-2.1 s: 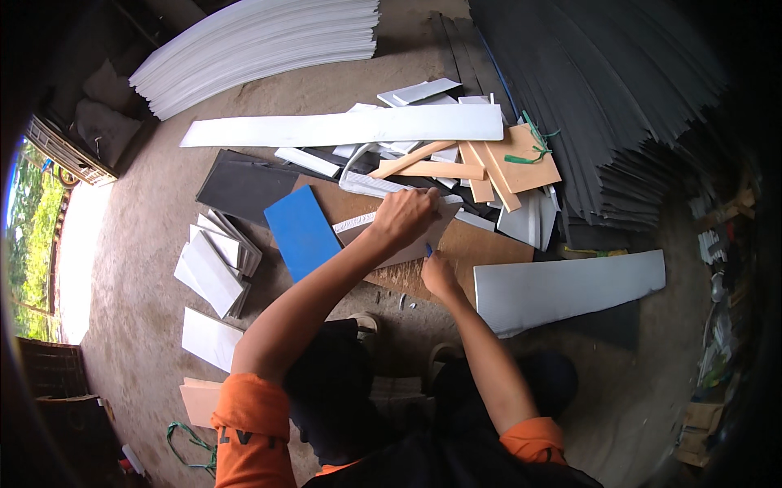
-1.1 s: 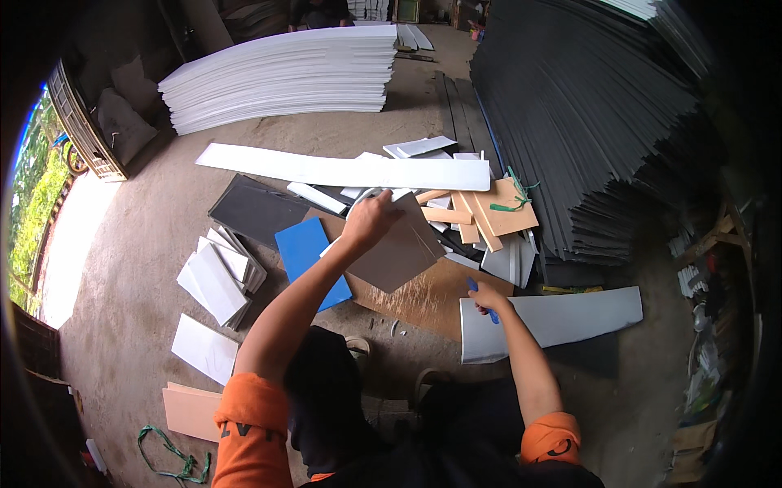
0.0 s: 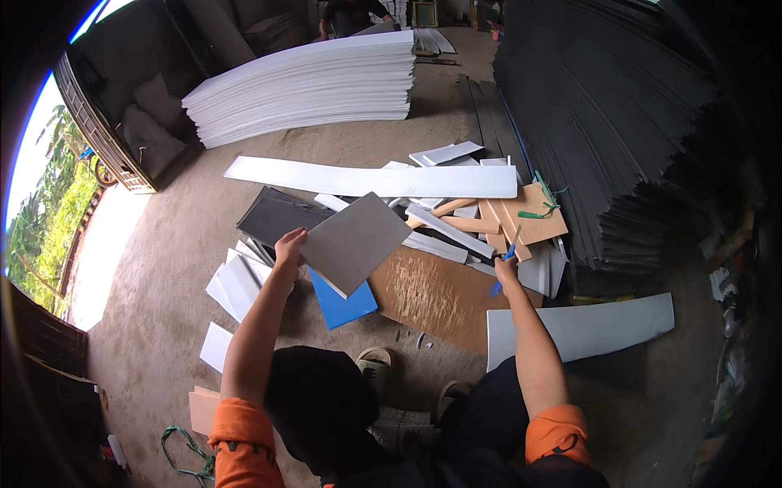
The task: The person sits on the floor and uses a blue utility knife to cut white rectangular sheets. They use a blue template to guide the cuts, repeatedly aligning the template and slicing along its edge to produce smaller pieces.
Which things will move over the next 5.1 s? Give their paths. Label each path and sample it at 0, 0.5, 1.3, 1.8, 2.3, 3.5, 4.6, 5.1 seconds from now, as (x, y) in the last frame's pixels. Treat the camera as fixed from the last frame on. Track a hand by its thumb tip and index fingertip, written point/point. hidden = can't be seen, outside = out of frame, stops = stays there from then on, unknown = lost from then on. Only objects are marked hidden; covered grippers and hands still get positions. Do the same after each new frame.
blue utility knife: (507, 257) (432, 292) (417, 303) (406, 311) hidden (470, 295) (590, 329) (482, 282)
white rectangular foam piece: (356, 243) (327, 257) (184, 266) (231, 362) stops
long white foam sheet: (584, 329) (584, 329) (584, 329) (584, 329) (584, 329) (584, 329) (571, 309) (465, 302)
left hand: (304, 232)/(303, 229) (294, 266)/(296, 257) (195, 327)/(190, 326) (245, 396)/(241, 393) (259, 351)/(243, 350) (407, 312)/(412, 298) (477, 313)/(481, 304) (347, 291)/(357, 294)
right hand: (495, 257)/(506, 257) (437, 299)/(441, 281) (237, 285)/(238, 281) (267, 361)/(267, 355) (314, 335)/(311, 328) (476, 313)/(480, 295) (592, 329)/(595, 321) (481, 298)/(489, 286)

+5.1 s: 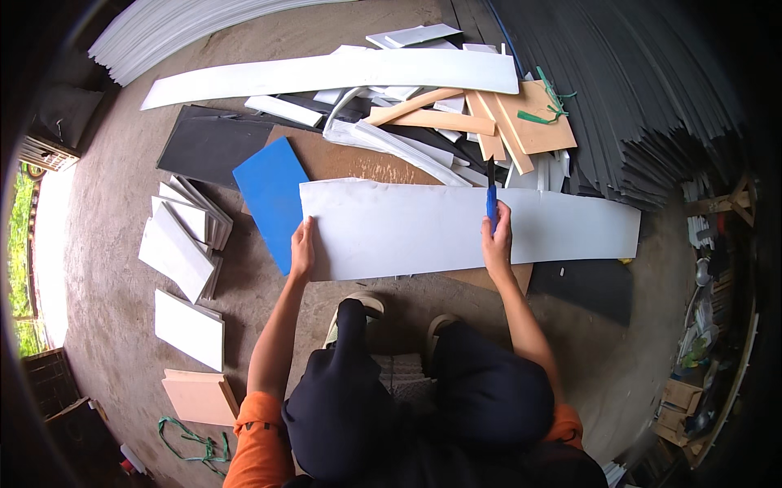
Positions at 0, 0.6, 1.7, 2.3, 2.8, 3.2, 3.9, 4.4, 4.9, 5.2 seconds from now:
blue utility knife: (491, 201) (435, 188) (495, 220) (499, 231) stops
blue rectangular template: (272, 198) (272, 198) (381, 210) (385, 202) stops
long white foam sheet: (470, 228) (457, 205) (503, 202) stops
left hand: (309, 215)/(322, 215) (285, 240)/(260, 242) (323, 168)/(316, 168) (318, 203)/(315, 190) (320, 202)/(317, 189) (319, 203)/(317, 192) (318, 204)/(315, 189) (316, 205)/(313, 190) (316, 202)/(312, 189) (331, 235)/(322, 192)
right hand: (485, 218)/(495, 203) (430, 214)/(448, 188) (493, 236)/(505, 224) (447, 220)/(459, 196) (449, 215)/(460, 192) (449, 216)/(460, 193) (450, 213)/(459, 195) stops

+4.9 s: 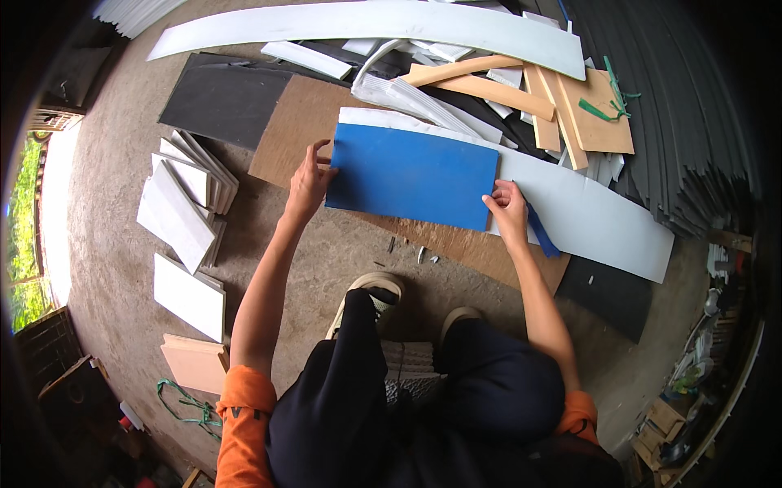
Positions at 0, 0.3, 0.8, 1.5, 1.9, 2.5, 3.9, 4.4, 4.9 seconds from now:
blue utility knife: (540, 232) (540, 232) (540, 232) (535, 212) (553, 183) (496, 166) (479, 251) (516, 205) (496, 210)
left hand: (336, 169)/(332, 153) (350, 209)/(344, 160) (434, 230)/(423, 162) (472, 233)/(484, 176) stops
right hand: (485, 198)/(496, 184) (485, 198)/(497, 184) (482, 198)/(494, 183) (534, 227)/(545, 215) (546, 195)/(548, 199) (493, 166)/(497, 172) (476, 252)/(481, 256) (511, 180)/(516, 186) (489, 162)/(495, 167)

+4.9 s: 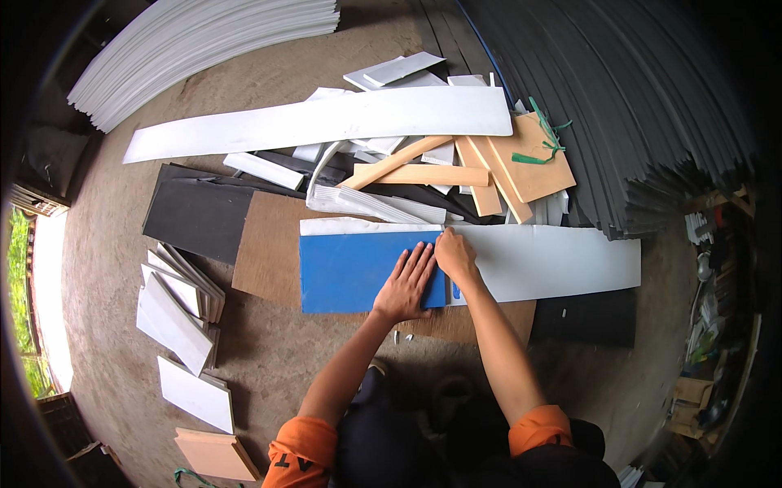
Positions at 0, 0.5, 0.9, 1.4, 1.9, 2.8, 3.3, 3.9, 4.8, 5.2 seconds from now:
blue utility knife: (453, 281) (447, 339) (458, 318) (450, 284) (443, 343) (450, 279) (480, 273) (530, 285) (544, 285) (518, 296)
blue rectangular template: (371, 271) (371, 271) (371, 271) (371, 271) (371, 271) (271, 241) (243, 226) stops
long white foam sheet: (503, 262) (503, 262) (503, 262) (503, 262) (503, 262) (503, 262) (462, 262) (507, 286) (529, 283) (538, 294)
right hand: (439, 238)/(447, 240) (441, 312)/(446, 310) (447, 278)/(452, 285) (436, 238)/(442, 244) (435, 310)/(439, 310) (446, 268)/(444, 271) (476, 267)/(470, 267) (532, 280)/(529, 276) (545, 283)/(540, 274) (506, 306)/(523, 291)

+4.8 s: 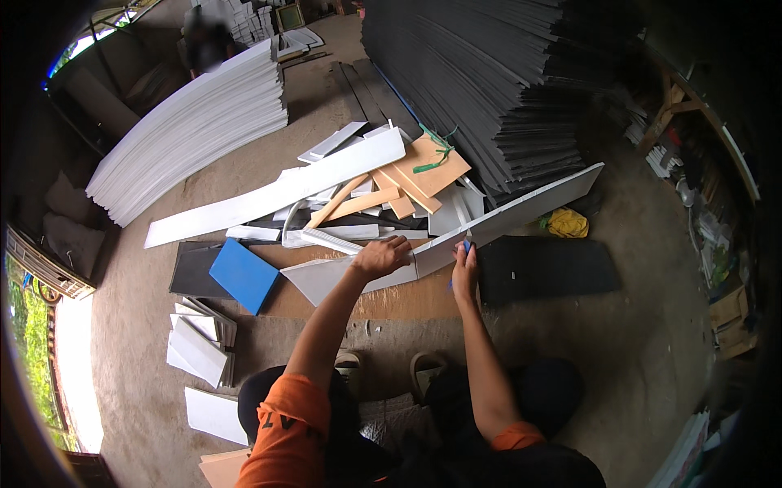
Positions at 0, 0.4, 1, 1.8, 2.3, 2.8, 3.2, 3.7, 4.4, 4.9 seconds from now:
blue utility knife: (466, 249) (445, 263) (437, 276) (431, 277) (428, 272) (423, 268) (427, 272) (427, 286) (434, 308) (478, 274)
long white foam sheet: (446, 249) (460, 253) (460, 253) (455, 257) (453, 262) (453, 257) (453, 263) (452, 270) (455, 264) (510, 257)
left hand: (408, 265)/(408, 249) (421, 263)/(419, 249) (419, 261)/(418, 245) (418, 261)/(409, 253) (415, 264)/(411, 256) (417, 264)/(414, 255) (417, 265)/(413, 254) (419, 274)/(415, 264) (428, 270)/(420, 258) (388, 222)/(380, 210)
right hand: (462, 246)/(461, 243) (437, 274)/(448, 259) (429, 279)/(437, 275) (427, 281)/(436, 288) (425, 277)/(434, 284) (422, 272)/(433, 274) (424, 277)/(433, 279) (420, 291)/(429, 292) (429, 313)/(436, 313) (459, 275)/(470, 281)

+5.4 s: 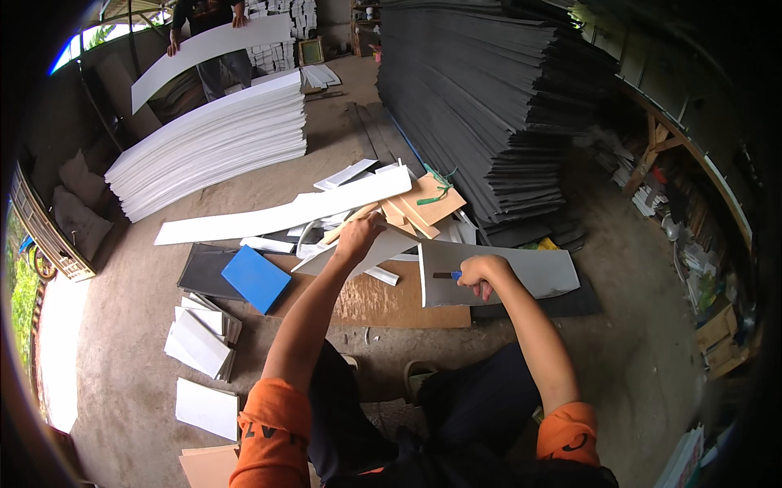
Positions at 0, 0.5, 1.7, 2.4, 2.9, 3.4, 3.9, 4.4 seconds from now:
blue utility knife: (456, 276) (436, 239) (424, 224) (427, 219) (379, 263) (393, 246) (371, 277) (375, 273)
white foam piece with rough edge: (370, 248) (366, 250) (344, 239) (349, 212) (298, 291) (333, 303) (331, 297) (331, 295)
narrow white foam strip: (378, 272) (378, 272) (378, 272) (378, 272) (356, 261) (364, 228) (370, 237) (370, 237)
left hand: (382, 228)/(378, 219) (376, 235)/(375, 224) (322, 222)/(319, 214) (300, 234)/(275, 237) (247, 301)/(250, 308) (296, 325)/(293, 330) (274, 311)/(264, 320) (273, 300)/(262, 308)
right hand: (457, 281)/(470, 285) (420, 256)/(432, 236) (419, 234)/(425, 222) (409, 213)/(422, 214) (376, 273)/(381, 263) (390, 254)/(396, 244) (366, 290)/(373, 275) (370, 290)/(378, 270)

